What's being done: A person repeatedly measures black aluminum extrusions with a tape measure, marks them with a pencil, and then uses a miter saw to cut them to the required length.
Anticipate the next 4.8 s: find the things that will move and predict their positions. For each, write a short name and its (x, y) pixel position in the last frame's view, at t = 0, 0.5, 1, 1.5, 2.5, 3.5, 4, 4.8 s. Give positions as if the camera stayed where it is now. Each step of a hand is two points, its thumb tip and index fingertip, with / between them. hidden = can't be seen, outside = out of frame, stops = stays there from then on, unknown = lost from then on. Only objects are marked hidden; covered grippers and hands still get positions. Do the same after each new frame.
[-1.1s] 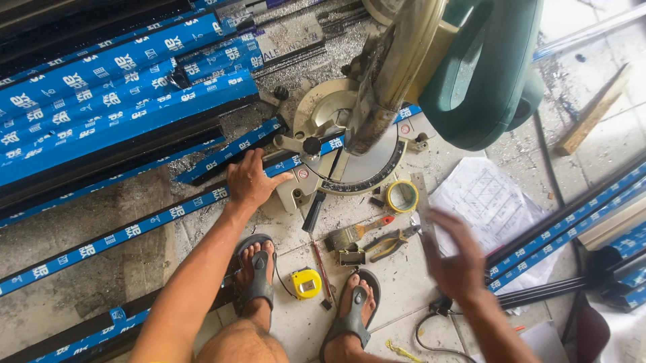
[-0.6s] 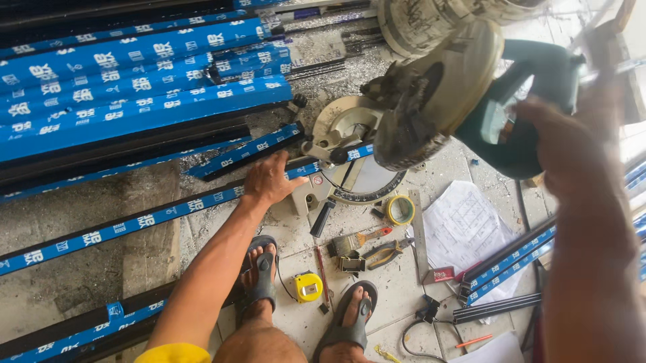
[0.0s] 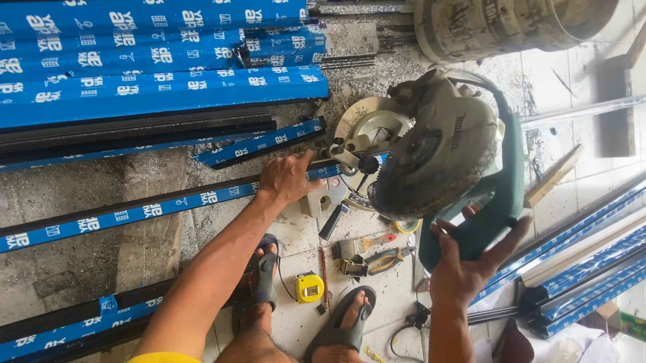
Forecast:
miter saw with green handle: (449, 156) (440, 155) (438, 156) (463, 160) (543, 136) (543, 136) (543, 136) (462, 161)
long black aluminum extrusion with blue film: (252, 188) (252, 188) (252, 187) (258, 186) (329, 170) (328, 172) (323, 170) (257, 185)
right hand: (446, 236)/(532, 229) (439, 239)/(517, 233) (433, 240)/(507, 232) (468, 226)/(553, 212) (349, 190)/(358, 199) (357, 172)/(367, 164) (530, 157)/(535, 148) (459, 235)/(526, 210)

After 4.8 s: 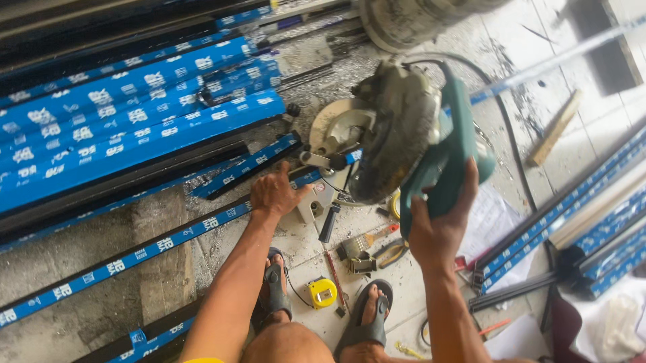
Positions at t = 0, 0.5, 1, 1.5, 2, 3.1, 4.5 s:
miter saw with green handle: (409, 136) (395, 138) (394, 135) (398, 140) (409, 140) (403, 145) (458, 105)
long black aluminum extrusion with blue film: (247, 206) (246, 208) (247, 207) (242, 208) (308, 175) (308, 177) (301, 176)
right hand: (421, 205)/(473, 165) (413, 212)/(465, 179) (410, 213)/(462, 184) (411, 213)/(463, 186) (405, 208)/(448, 177) (385, 221)/(415, 198) (505, 121)/(525, 54)

